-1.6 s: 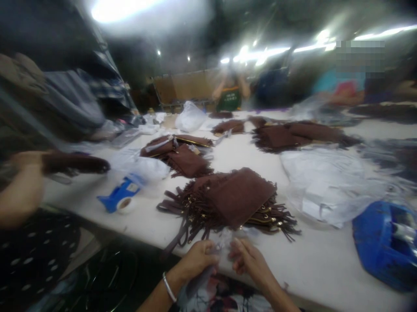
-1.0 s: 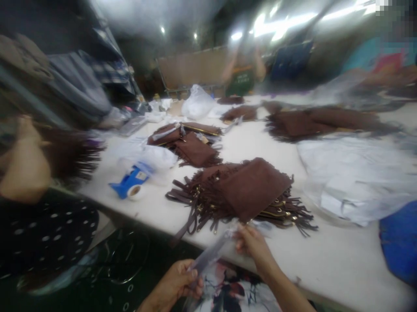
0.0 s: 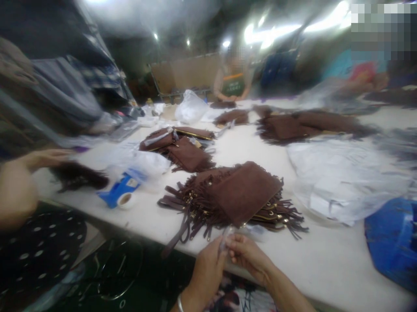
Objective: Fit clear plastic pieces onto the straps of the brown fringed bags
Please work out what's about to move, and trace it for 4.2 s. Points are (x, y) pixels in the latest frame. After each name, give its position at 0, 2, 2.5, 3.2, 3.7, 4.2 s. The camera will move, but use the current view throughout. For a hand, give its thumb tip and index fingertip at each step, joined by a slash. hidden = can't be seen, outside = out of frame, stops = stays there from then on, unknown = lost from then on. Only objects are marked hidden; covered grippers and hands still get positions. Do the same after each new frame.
brown fringed bag: (245, 192) (241, 189) (317, 161) hidden hidden hidden
stack of brown fringed bags: (210, 203) (210, 203) (210, 203) (228, 192) (223, 194) (220, 197)
right hand: (226, 240)/(228, 244) (243, 205)/(251, 216) (355, 144)/(361, 153) (238, 193)/(231, 189) (236, 196)/(226, 190) (245, 202)/(235, 197)

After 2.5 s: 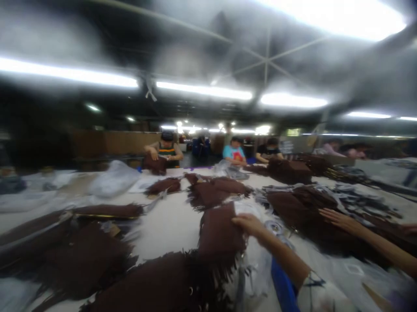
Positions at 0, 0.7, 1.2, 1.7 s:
stack of brown fringed bags: (160, 288) outside outside outside
right hand: (233, 218)/(237, 225) outside outside outside

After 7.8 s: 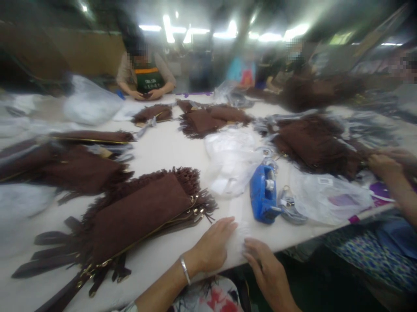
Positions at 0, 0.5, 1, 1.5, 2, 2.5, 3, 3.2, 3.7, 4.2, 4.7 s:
clear plastic sleeve: (237, 244) (238, 246) (224, 258) (182, 272) (151, 286) outside outside outside outside outside outside
left hand: (220, 252)/(238, 228) (220, 256)/(237, 234) (222, 261)/(220, 259) (177, 273)/(176, 276) (134, 279)/(135, 288) (108, 299)/outside outside outside/(101, 311) outside outside outside
right hand: (249, 258)/(245, 247) (255, 258)/(250, 253) (235, 248)/(236, 241) (191, 248)/(196, 239) (161, 294)/(169, 270) outside outside outside (107, 279)/(119, 267) (89, 286)/(101, 277) (73, 295)/(83, 292)

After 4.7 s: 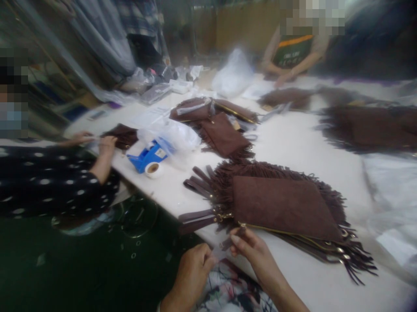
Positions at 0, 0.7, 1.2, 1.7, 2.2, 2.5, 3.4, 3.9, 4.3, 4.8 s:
clear plastic sleeve: (220, 256) (221, 275) (233, 262) (233, 245) (239, 239) (240, 239) (244, 242) stops
left hand: (213, 258)/(210, 266) (224, 259)/(220, 267) (232, 243)/(231, 259) (230, 235)/(235, 247) (234, 237)/(240, 231) (235, 232)/(240, 230) (243, 231)/(242, 231) (239, 227)/(238, 233) (241, 231)/(241, 231) (241, 229)/(242, 234)
right hand: (235, 237)/(233, 237) (236, 240)/(233, 238) (244, 239)/(238, 234) (246, 229)/(240, 229) (250, 232)/(244, 234) (250, 239)/(245, 235) (252, 232)/(249, 236) (250, 234)/(247, 236) (251, 232)/(248, 234) (247, 234)/(245, 236)

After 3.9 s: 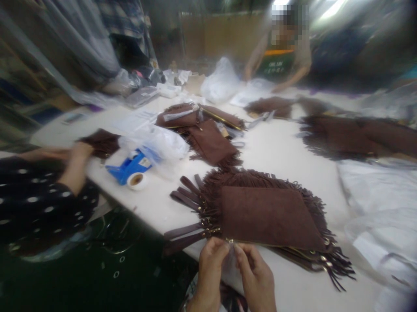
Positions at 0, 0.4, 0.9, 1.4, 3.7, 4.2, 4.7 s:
right hand: (238, 251)/(235, 252) (239, 248)/(237, 250) (235, 252)/(233, 252) (237, 257)/(232, 252) outside outside (288, 287)/(278, 280)

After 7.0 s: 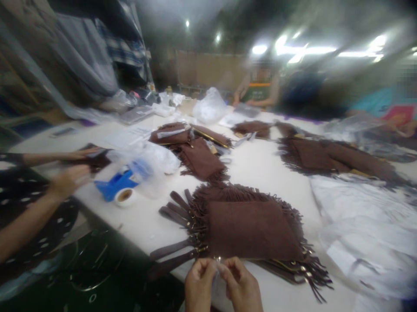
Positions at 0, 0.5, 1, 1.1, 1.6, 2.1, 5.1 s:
clear plastic sleeve: (218, 279) (220, 289) (222, 299) (220, 302) (220, 300) (219, 300) (260, 258)
left hand: (215, 266)/(213, 273) (223, 211)/(230, 221) (217, 270)/(217, 270) (218, 270)/(219, 271) (217, 273)/(218, 275) (219, 268)/(224, 273) (325, 292)/(321, 286)

